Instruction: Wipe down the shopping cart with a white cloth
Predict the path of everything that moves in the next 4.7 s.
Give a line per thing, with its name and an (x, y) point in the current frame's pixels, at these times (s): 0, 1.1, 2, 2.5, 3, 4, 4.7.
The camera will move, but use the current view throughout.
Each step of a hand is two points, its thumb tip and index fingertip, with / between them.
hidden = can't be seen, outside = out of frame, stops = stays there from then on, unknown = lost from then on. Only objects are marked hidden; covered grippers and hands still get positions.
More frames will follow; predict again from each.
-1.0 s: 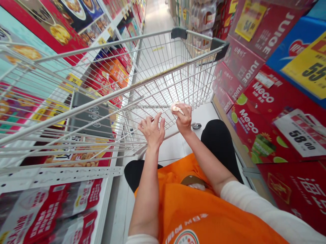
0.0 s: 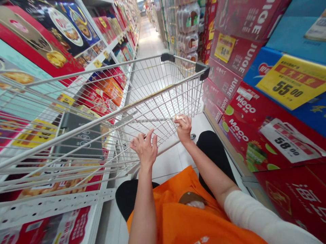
metal wire shopping cart: (125, 119) (126, 118) (126, 118) (129, 115) (130, 114) stops
white cloth: (179, 119) (190, 112) (200, 105) (203, 99) (203, 100) (203, 102) (191, 117)
right hand: (182, 125)/(174, 124) (189, 119)/(184, 117) (198, 111)/(195, 108) (200, 108)/(197, 103) (201, 107)/(197, 104) (202, 108)/(198, 106) (192, 120)/(190, 118)

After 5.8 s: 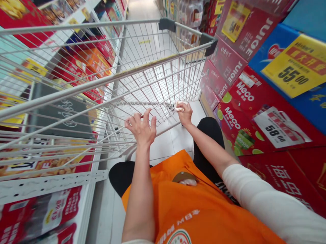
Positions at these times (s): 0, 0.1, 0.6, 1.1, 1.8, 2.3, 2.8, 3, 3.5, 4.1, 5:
metal wire shopping cart: (121, 91) (122, 92) (121, 94) (120, 92) (120, 90) (120, 89) (118, 90) (115, 91) (115, 90) (113, 91) (112, 94)
white cloth: (179, 108) (185, 103) (173, 110) (164, 117) (162, 118) (161, 117) (151, 126) (166, 113) (160, 119) (155, 125) (144, 139)
left hand: (154, 116)/(148, 110) (155, 117)/(149, 110) (156, 119)/(150, 108) (105, 143)/(88, 140) (121, 136)/(99, 131) (121, 137)/(109, 132) (122, 139)/(111, 131) (122, 138)/(111, 131) (125, 137)/(115, 129) (126, 138)/(115, 129) (68, 157)/(66, 142)
right hand: (179, 109)/(178, 108) (184, 103)/(184, 104) (174, 112)/(171, 114) (168, 117)/(164, 118) (166, 119)/(163, 119) (165, 119)/(160, 118) (155, 127)/(152, 128) (167, 117)/(163, 115) (161, 122)/(155, 120) (155, 132)/(149, 130) (145, 144)/(138, 143)

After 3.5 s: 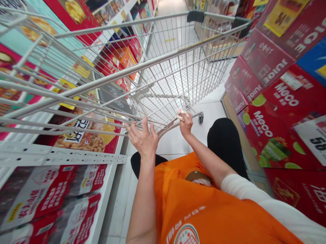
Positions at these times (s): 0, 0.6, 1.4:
white cloth: (181, 114) (176, 119) (164, 131)
left hand: (151, 125)/(144, 117) (153, 126)/(145, 117) (112, 134)/(108, 122)
right hand: (181, 117)/(176, 115) (175, 126)/(170, 123) (164, 136)/(159, 134)

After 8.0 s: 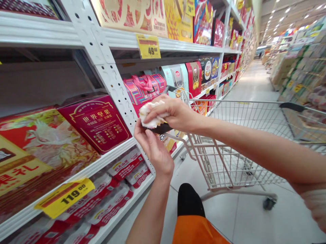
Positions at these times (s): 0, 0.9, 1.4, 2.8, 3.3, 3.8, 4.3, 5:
metal wire shopping cart: (239, 142) (217, 126) (223, 129) (226, 129) (235, 130) (239, 131) (242, 130) (235, 125)
white cloth: (151, 115) (157, 95) (170, 97) (183, 105) (182, 101) (181, 110) (185, 107) (187, 111)
left hand: (146, 131)/(142, 119) (149, 116)/(161, 123) (155, 123)/(164, 127) (214, 130)/(197, 132) (204, 122)/(192, 128) (203, 128)/(192, 126) (205, 127)/(194, 121) (201, 129)/(190, 137)
right hand: (149, 120)/(141, 123) (163, 102)/(152, 101) (172, 104)/(159, 103) (186, 110)/(178, 115) (185, 104)/(178, 107) (186, 113)/(177, 116) (189, 111)/(178, 109) (189, 117)/(182, 117)

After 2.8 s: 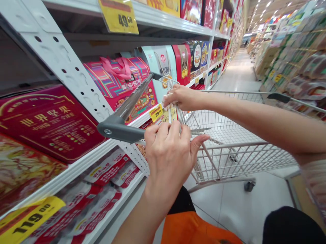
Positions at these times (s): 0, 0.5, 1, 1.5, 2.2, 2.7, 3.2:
metal wire shopping cart: (224, 136) (234, 135) (240, 138) (244, 136) (234, 129) (225, 129) (226, 127)
white cloth: (169, 100) (169, 95) (167, 106) (171, 103) (174, 107) (171, 102) (169, 93)
left hand: (209, 138)/(187, 137) (195, 126)/(181, 131) (194, 135)/(181, 130) (197, 133)/(183, 124) (193, 137)/(178, 146) (182, 145)/(174, 139) (181, 144)/(176, 137)
right hand: (173, 106)/(163, 113) (171, 98)/(163, 102) (173, 111)/(161, 115) (176, 107)/(163, 105) (177, 114)/(168, 115) (177, 110)/(165, 108) (173, 97)/(166, 98)

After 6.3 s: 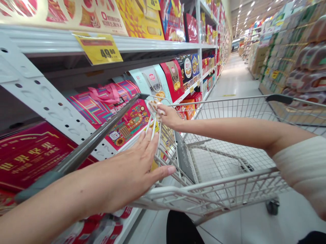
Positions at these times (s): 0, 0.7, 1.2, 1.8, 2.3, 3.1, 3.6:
metal wire shopping cart: (219, 159) (212, 162) (205, 164) (232, 179) (253, 179) outside outside
white cloth: (156, 108) (147, 104) (155, 98) (137, 150) (199, 171) (276, 138) hidden
left hand: (143, 176)/(167, 164) (172, 164)/(166, 143) (166, 166)/(167, 144) (128, 171)/(124, 159) (135, 166)/(112, 183) unknown
right hand: (158, 114)/(151, 110) (155, 106)/(143, 106) (146, 120)/(144, 122) (155, 151)/(133, 165) (210, 185)/(194, 194) (297, 160)/(273, 149) unknown

